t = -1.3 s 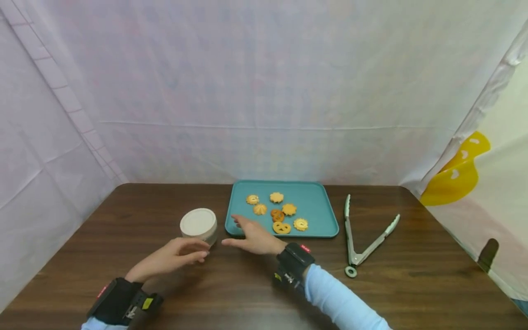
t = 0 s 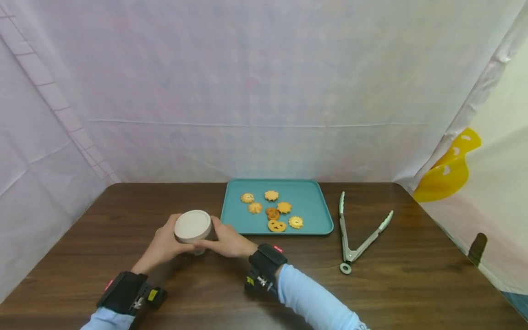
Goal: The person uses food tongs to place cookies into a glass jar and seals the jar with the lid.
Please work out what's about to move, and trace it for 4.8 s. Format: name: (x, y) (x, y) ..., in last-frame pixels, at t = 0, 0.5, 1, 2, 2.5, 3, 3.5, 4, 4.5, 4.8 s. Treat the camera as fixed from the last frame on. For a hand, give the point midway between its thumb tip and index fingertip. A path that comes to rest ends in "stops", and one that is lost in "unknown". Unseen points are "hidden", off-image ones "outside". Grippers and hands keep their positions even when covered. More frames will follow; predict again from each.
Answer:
clear glass jar: (196, 238) (213, 247) (248, 257) (271, 261) stops
white round jar lid: (192, 225) (211, 232) (247, 242) (271, 249) stops
left hand: (191, 229) (211, 236) (247, 246) (271, 251) stops
right hand: (199, 227) (214, 231) (241, 241) (265, 248) stops

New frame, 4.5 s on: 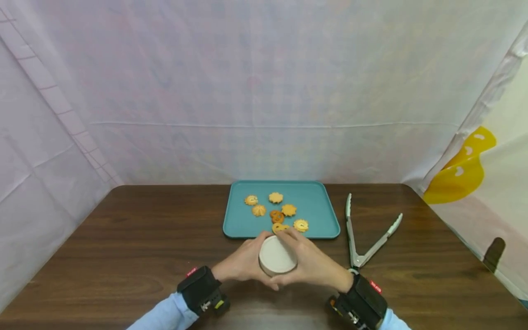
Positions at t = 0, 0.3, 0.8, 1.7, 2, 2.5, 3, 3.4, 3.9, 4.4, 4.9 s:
white round jar lid: (278, 255) (277, 255) (277, 255) (277, 255) (277, 256) (278, 255) (278, 256) (278, 255) (279, 256) (280, 256) (301, 248)
left hand: (277, 259) (276, 258) (276, 258) (276, 261) (276, 262) (276, 262) (276, 262) (277, 262) (277, 263) (277, 261) (274, 269)
right hand: (269, 253) (267, 250) (268, 253) (267, 254) (269, 254) (269, 254) (267, 253) (270, 252) (269, 256) (271, 256) (291, 245)

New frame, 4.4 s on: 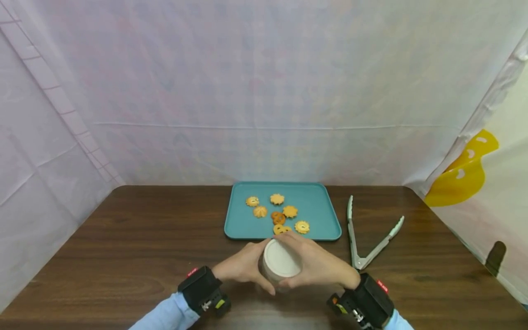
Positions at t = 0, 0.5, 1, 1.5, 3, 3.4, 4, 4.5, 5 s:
white round jar lid: (282, 258) (303, 250) (324, 258) (329, 265) stops
mint green food tongs: (365, 244) (365, 244) (365, 244) (365, 244) (365, 244) (365, 245) (372, 240) (381, 210) (381, 215)
right hand: (273, 257) (292, 247) (313, 255) (317, 264) (363, 228) (364, 224) (376, 221) (374, 204) (378, 201)

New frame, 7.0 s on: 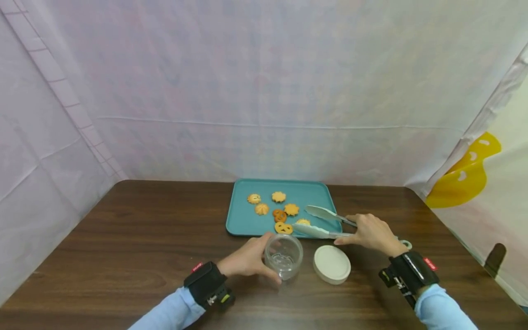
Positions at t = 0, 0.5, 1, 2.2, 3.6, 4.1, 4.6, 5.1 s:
mint green food tongs: (346, 230) (343, 231) (344, 231) (346, 241) (334, 248) (334, 249) (338, 228) (340, 222)
pale yellow smiley cookie: (303, 224) (305, 222) (305, 221) (297, 230) (285, 241) (281, 262) stops
right hand: (338, 229) (336, 231) (336, 232) (343, 242) (327, 249) (327, 250) (334, 229) (332, 222)

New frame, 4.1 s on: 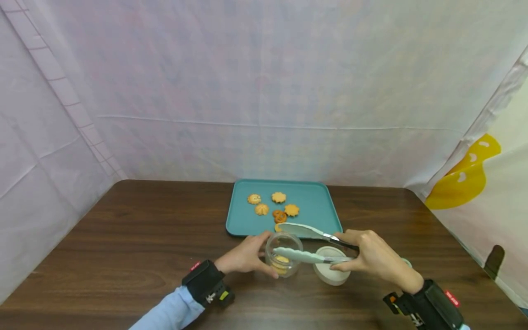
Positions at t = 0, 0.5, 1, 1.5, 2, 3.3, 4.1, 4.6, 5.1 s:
mint green food tongs: (334, 250) (339, 229) (340, 223) (332, 222) (330, 224) (341, 228) (343, 239) (337, 246) (335, 248)
golden scalloped cookie: (291, 211) (291, 211) (291, 211) (291, 211) (291, 210) (297, 213) (293, 227) (286, 238) (284, 240)
right hand: (328, 251) (334, 230) (333, 223) (325, 222) (323, 223) (335, 229) (338, 240) (333, 246) (331, 248)

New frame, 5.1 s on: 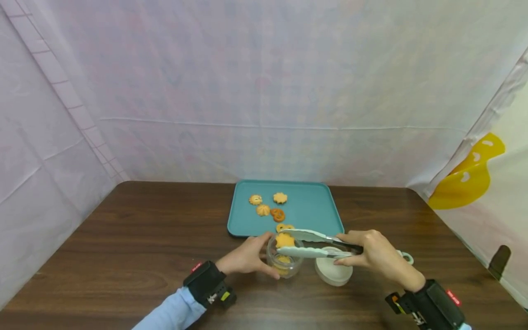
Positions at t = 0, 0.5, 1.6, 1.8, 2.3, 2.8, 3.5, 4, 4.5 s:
mint green food tongs: (337, 248) (336, 250) (339, 227) (337, 232) (329, 234) (333, 231) (341, 228) stops
golden scalloped cookie: (285, 241) (285, 243) (284, 259) stops
golden pretzel-shaped cookie: (285, 227) (285, 227) (285, 227) (285, 227) (285, 227) (288, 226) (298, 220) stops
right hand: (332, 248) (332, 251) (332, 229) (328, 232) (320, 235) (324, 232) (332, 229) stops

